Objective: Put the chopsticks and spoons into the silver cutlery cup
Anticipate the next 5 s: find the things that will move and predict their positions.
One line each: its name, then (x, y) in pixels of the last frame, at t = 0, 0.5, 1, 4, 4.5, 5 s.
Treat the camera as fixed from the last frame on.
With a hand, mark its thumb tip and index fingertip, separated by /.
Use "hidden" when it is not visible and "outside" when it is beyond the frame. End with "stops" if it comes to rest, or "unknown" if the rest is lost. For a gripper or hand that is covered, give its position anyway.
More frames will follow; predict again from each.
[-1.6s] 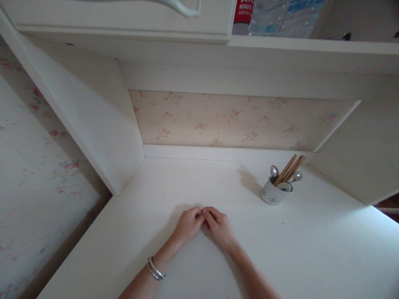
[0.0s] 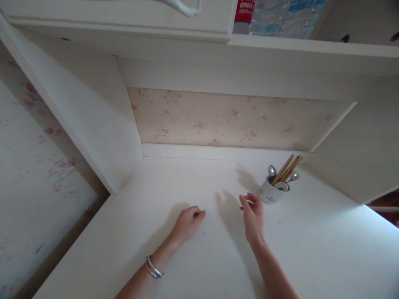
silver cutlery cup: (271, 192) hidden hidden (200, 240) (205, 211) (205, 204)
white ceramic spoon: (282, 186) hidden hidden (163, 168) stops
left hand: (205, 211)/(200, 221) (205, 212)/(199, 221) (197, 201)/(198, 201) (163, 157)/(159, 157) (164, 178)/(161, 175) (166, 185)/(169, 182)

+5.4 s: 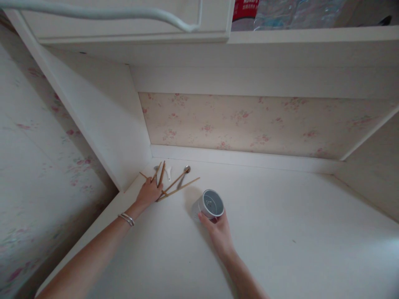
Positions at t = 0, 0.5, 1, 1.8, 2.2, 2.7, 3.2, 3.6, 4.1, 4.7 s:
silver cutlery cup: (209, 206) (206, 208) (206, 196) (181, 166) stops
left hand: (161, 184)/(158, 181) (162, 181)/(162, 179) (159, 182)/(161, 180) (161, 187)/(163, 182) (200, 206)/(203, 201) (213, 217)/(220, 221) stops
right hand: (200, 213)/(209, 200) (199, 216)/(205, 201) (198, 202)/(208, 190) (180, 175)/(195, 162) (204, 208)/(200, 213) (211, 215)/(203, 223) stops

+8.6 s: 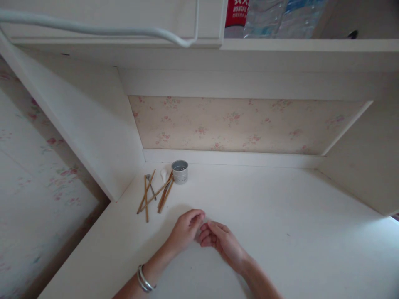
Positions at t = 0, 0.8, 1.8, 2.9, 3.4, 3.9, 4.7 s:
silver cutlery cup: (180, 172) (180, 172) (180, 172) (182, 172) (216, 203) (215, 209) (215, 209)
white ceramic spoon: (164, 175) hidden (158, 192) (157, 195) stops
small metal spoon: (151, 185) hidden (145, 196) (142, 202) stops
wooden chopstick: (147, 199) (147, 191) (134, 225) (134, 224) (134, 224) (134, 224) (142, 203)
wooden chopstick: (147, 191) (151, 180) hidden (132, 238) stops
wooden chopstick: (165, 189) (164, 191) (167, 201) (156, 211) stops
dark wooden chopstick: (166, 193) (165, 194) (171, 202) (156, 217) stops
left hand: (202, 213)/(206, 215) (172, 183)/(169, 178) (168, 210)/(167, 201) (192, 250)/(196, 235) (193, 249)/(198, 234) (168, 223)/(170, 219) (145, 201)/(142, 213)
right hand: (208, 219)/(201, 231) (214, 220)/(207, 226) (210, 224)/(205, 230) (185, 172)/(184, 172) (222, 210)/(218, 208) (226, 225)/(222, 214) (240, 231)/(234, 229)

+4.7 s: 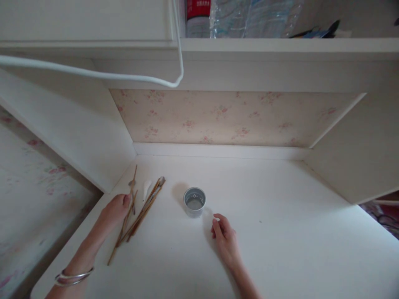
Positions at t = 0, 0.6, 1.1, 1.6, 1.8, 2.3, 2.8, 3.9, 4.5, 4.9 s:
wooden chopstick: (131, 196) (188, 165) (192, 176) (197, 183) (197, 183) (197, 182) hidden (196, 182) (197, 186) (197, 187)
wooden chopstick: (123, 227) (123, 227) (123, 227) (123, 227) (123, 227) (123, 227) (124, 227) (205, 177) (201, 185) (200, 188)
left hand: (133, 195)/(130, 205) (188, 165)/(190, 162) (195, 174)/(195, 175) (198, 184)/(199, 185) (199, 186)/(200, 186) (192, 214)/(185, 187) unknown
right hand: (215, 220)/(212, 217) (216, 220)/(212, 219) (214, 220)/(210, 221) (213, 221)/(210, 223) (213, 221)/(210, 223) (203, 220)/(201, 222) (117, 235)/(122, 227) (191, 182)/(189, 184) (198, 190)/(194, 194) (198, 192)/(193, 195)

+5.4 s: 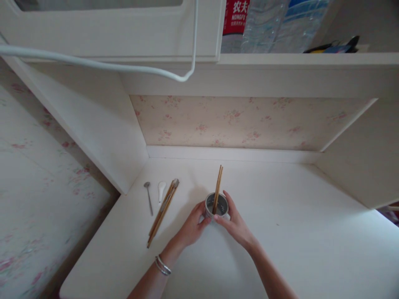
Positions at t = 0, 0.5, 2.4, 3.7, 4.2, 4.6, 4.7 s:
wooden chopstick: (162, 214) (166, 207) (216, 188) (215, 192) (215, 191) hidden hidden
wooden chopstick: (164, 213) (164, 213) (164, 213) (168, 211) (177, 210) (218, 178) (226, 180)
left hand: (211, 219)/(211, 201) (163, 210)/(163, 212) (213, 195)/(211, 188) (219, 224)/(211, 200) (221, 224)/(214, 200) unknown
right hand: (215, 214)/(223, 191) (210, 219)/(218, 199) (212, 219)/(219, 198) (170, 207)/(172, 206) (177, 203)/(177, 197) (208, 191)/(210, 181) (220, 186)/(220, 181)

